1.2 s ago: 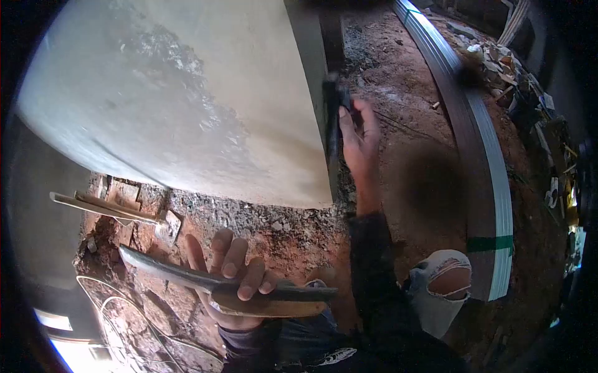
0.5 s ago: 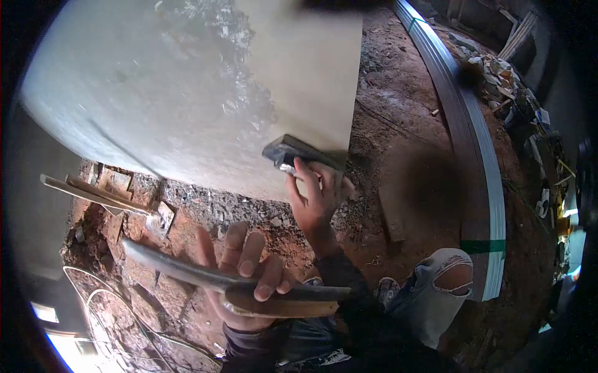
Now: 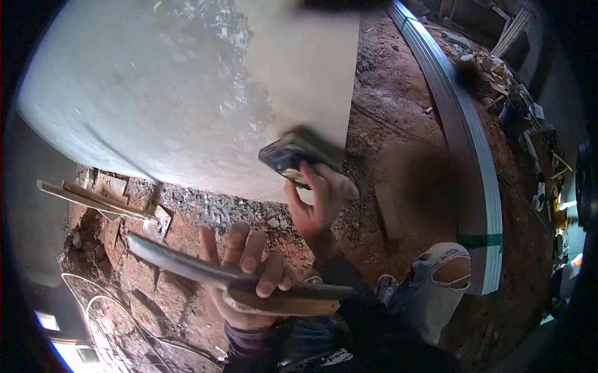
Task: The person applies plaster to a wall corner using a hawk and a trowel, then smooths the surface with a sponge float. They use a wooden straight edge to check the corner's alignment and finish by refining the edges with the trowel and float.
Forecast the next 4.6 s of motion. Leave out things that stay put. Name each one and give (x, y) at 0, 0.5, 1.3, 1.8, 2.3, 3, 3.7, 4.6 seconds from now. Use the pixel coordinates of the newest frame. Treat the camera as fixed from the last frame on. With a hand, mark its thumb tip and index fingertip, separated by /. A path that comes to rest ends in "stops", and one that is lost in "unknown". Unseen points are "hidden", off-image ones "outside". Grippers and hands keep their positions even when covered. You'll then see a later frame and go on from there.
black rectangular sponge float: (301, 161) (321, 122) (320, 147) (325, 132) (306, 116) (380, 133) (361, 83) (336, 177)
long metal trowel with wooden handle: (235, 283) (238, 285) (243, 286) (245, 285) (244, 279) (235, 284) (250, 268) (304, 226)
left hand: (203, 234)/(233, 236) (205, 232)/(237, 237) (212, 230)/(241, 233) (211, 230)/(241, 236) (211, 227)/(240, 235) (196, 232)/(231, 240) (213, 221)/(246, 228) (274, 206)/(294, 198)
right hand: (294, 175)/(304, 160) (309, 149)/(329, 133) (310, 168)/(323, 156) (308, 158)/(326, 143) (301, 143)/(314, 123) (370, 149)/(398, 125) (380, 77)/(377, 70) (346, 195)/(368, 168)

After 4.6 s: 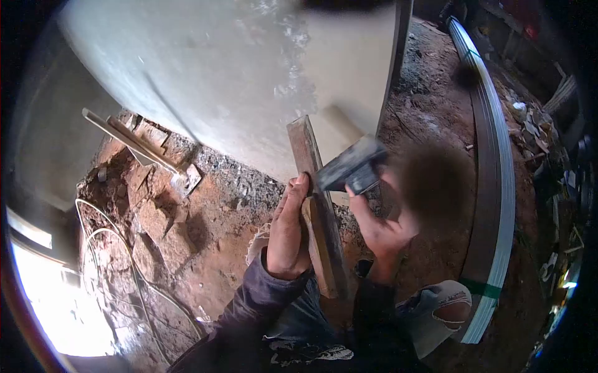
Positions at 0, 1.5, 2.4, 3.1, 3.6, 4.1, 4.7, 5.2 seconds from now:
black rectangular sponge float: (353, 168) (417, 137) (397, 113) (430, 110) (352, 163) (408, 131) (397, 81) (396, 76)
long metal trowel with wooden handle: (316, 205) (318, 211) (302, 209) (312, 200) (315, 181) (333, 194) (312, 192) (308, 195)
left hand: (296, 180)/(315, 179) (301, 181)/(325, 187) (281, 175)/(308, 183) (297, 186)/(300, 174) (333, 203)/(294, 162) (326, 210)/(313, 171) (289, 186)/(301, 167) (279, 184)/(302, 172)
right hand: (359, 188)/(381, 167) (425, 139)/(431, 124) (405, 108)/(414, 93) (431, 108)/(443, 99) (353, 184)/(373, 155) (411, 129)/(417, 115) (406, 77)/(415, 65) (403, 76)/(417, 62)

